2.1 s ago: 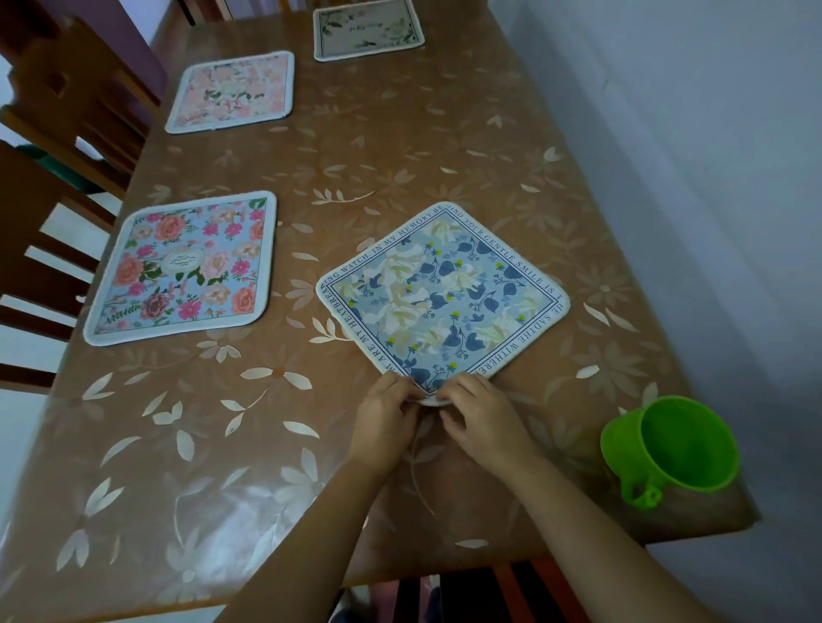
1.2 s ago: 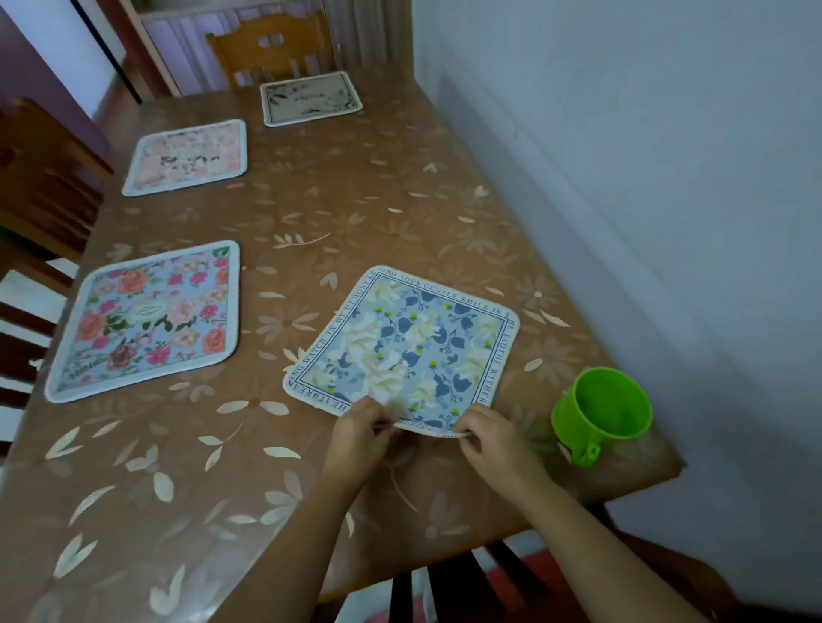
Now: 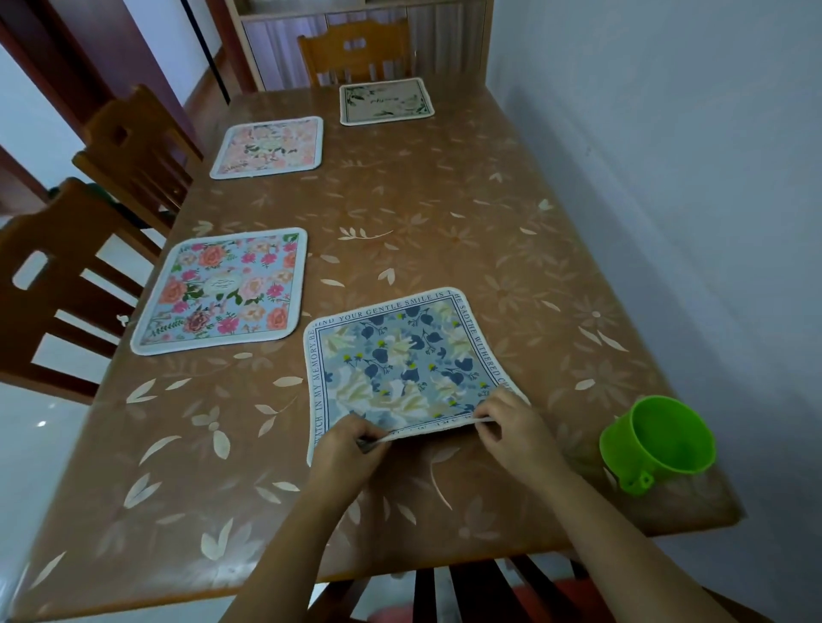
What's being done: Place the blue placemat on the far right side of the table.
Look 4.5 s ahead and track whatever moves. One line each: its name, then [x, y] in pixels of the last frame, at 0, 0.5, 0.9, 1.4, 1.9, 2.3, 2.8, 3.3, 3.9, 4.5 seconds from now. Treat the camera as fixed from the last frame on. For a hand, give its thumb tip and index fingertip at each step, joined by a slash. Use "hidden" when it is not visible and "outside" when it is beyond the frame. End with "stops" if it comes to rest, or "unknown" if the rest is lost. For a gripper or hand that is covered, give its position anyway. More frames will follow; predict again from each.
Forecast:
blue floral placemat: [403, 366] [426, 363] [439, 360] [444, 361] [460, 361] [462, 366] [460, 370] [460, 364] [419, 385] [429, 396]
left hand: [386, 440]/[383, 438] [423, 438]/[422, 432] [417, 445]/[414, 444] [456, 447]/[452, 436] [449, 437]/[447, 433] [439, 443]/[441, 436] [421, 457]/[419, 461] [419, 443]/[421, 439] [411, 470]/[410, 468] [392, 493]/[393, 479]
right hand: [478, 425]/[475, 419] [468, 429]/[463, 418] [497, 421]/[492, 411] [479, 443]/[477, 443] [480, 444]/[483, 442] [482, 443]/[481, 442] [484, 466]/[480, 463] [499, 455]/[495, 452] [492, 459]/[486, 455] [504, 483]/[496, 478]

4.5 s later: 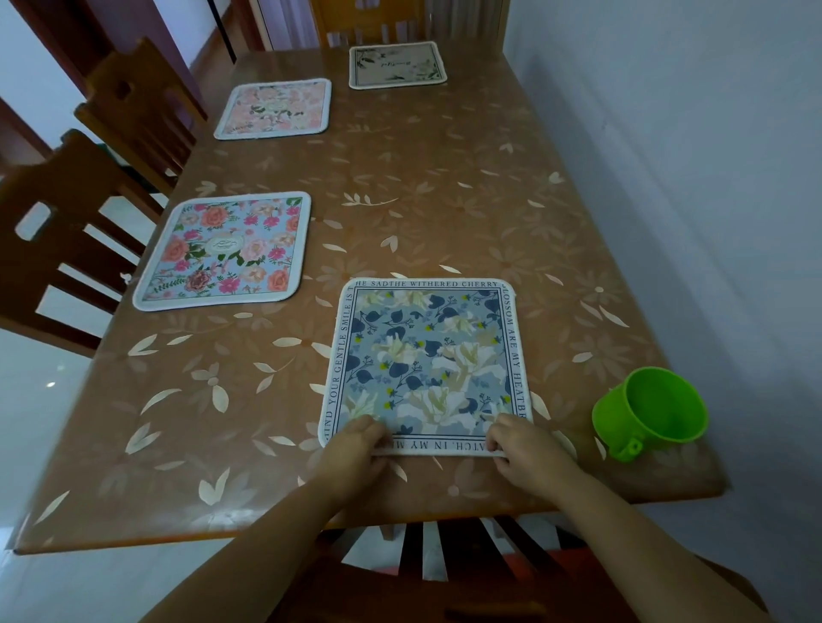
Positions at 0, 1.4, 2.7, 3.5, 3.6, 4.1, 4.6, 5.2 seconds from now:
blue floral placemat: [425, 361] [430, 379] stops
left hand: [384, 451]/[386, 438] [394, 473]/[393, 471] [432, 430]/[430, 381] [419, 330]/[398, 297] [417, 349]/[400, 312] [419, 423]/[409, 381] [382, 414]/[382, 384] [126, 473]/[126, 442]
right hand: [494, 447]/[487, 442] [512, 465]/[505, 459] [438, 416]/[442, 361] [447, 324]/[465, 294] [451, 343]/[469, 310] [451, 421]/[472, 387] [433, 412]/[447, 396] [168, 456]/[183, 422]

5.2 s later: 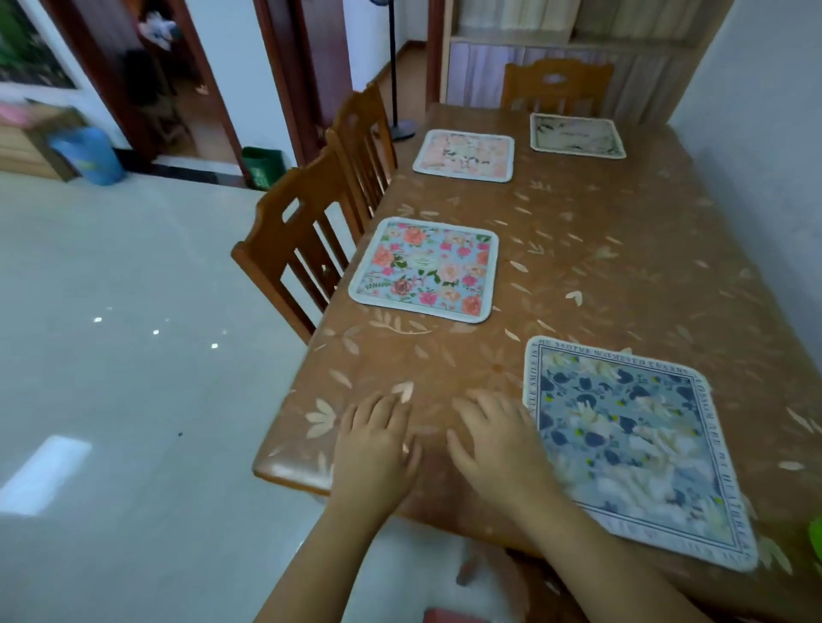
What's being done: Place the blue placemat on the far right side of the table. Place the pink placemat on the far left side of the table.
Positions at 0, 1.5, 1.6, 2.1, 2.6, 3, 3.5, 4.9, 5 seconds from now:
left hand: [416, 439]/[407, 413] [212, 232]/[223, 220] [215, 226]/[223, 212] [210, 178]/[222, 167] [280, 132]/[292, 121] [321, 104]/[334, 100] [354, 83]/[365, 79] [423, 151]/[435, 150] [423, 151]/[434, 149]
right hand: [452, 436]/[460, 411] [239, 247]/[261, 234] [237, 239]/[258, 228] [215, 180]/[237, 174] [285, 128]/[303, 126] [326, 112]/[341, 111] [355, 84]/[368, 81] [416, 152]/[429, 151] [417, 151]/[428, 151]

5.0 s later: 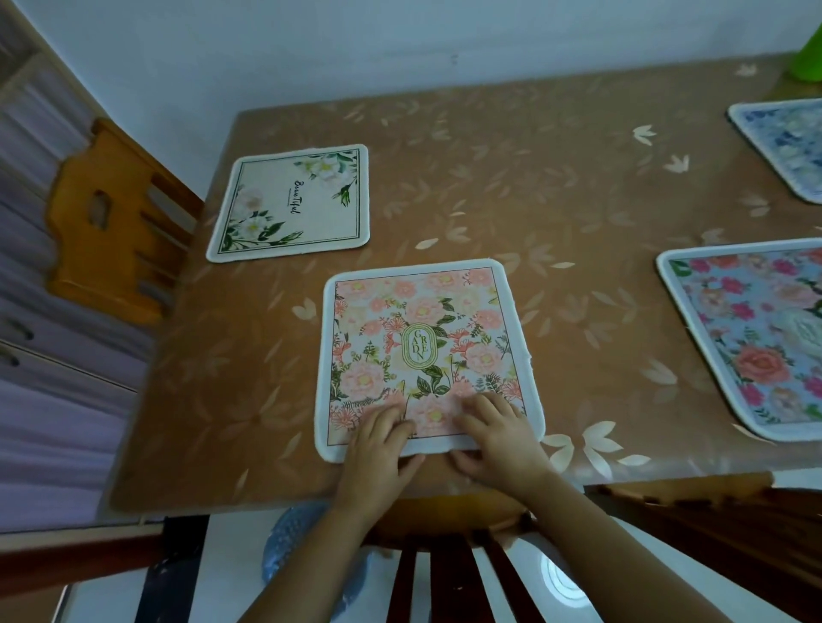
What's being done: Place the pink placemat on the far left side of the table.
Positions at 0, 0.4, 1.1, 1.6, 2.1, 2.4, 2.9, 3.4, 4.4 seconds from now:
pale pink floral placemat: [423, 349] [422, 349] [421, 349] [470, 351] stops
left hand: [420, 455]/[411, 427] [411, 448]/[407, 437] [412, 453]/[411, 445] [463, 447]/[459, 439] [453, 457]/[448, 445] [453, 456]/[452, 452] [458, 458]/[455, 455] [461, 457]/[458, 454] [465, 455]/[438, 410]
right hand: [457, 461]/[461, 427] [463, 453]/[466, 433] [505, 436]/[497, 427] [555, 444]/[547, 436] [567, 448]/[566, 436] [571, 448]/[567, 440] [575, 449]/[570, 441] [579, 448]/[573, 441] [566, 442]/[570, 413]

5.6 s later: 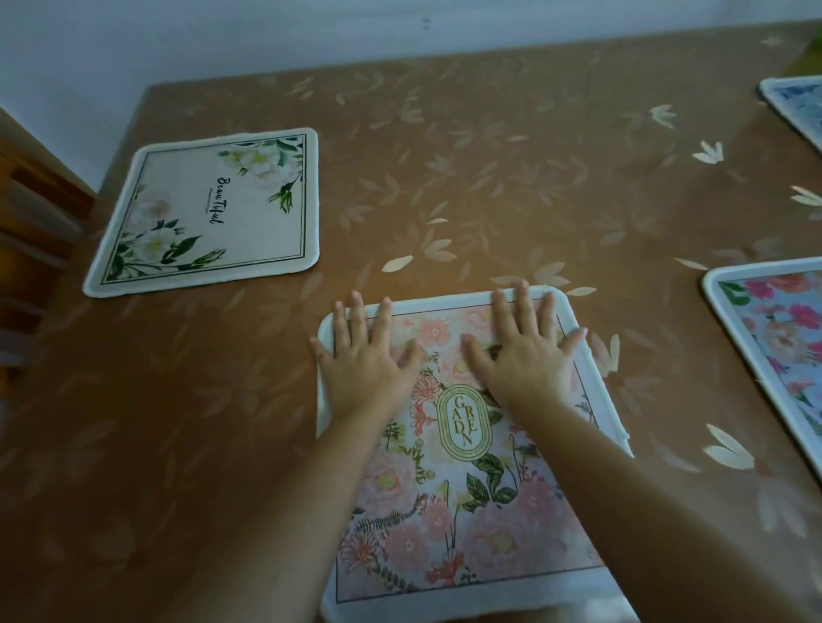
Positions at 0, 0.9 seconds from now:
left hand: [415, 337]/[384, 294] [448, 574]/[402, 495]
right hand: [468, 331]/[501, 286] [492, 554]/[536, 483]

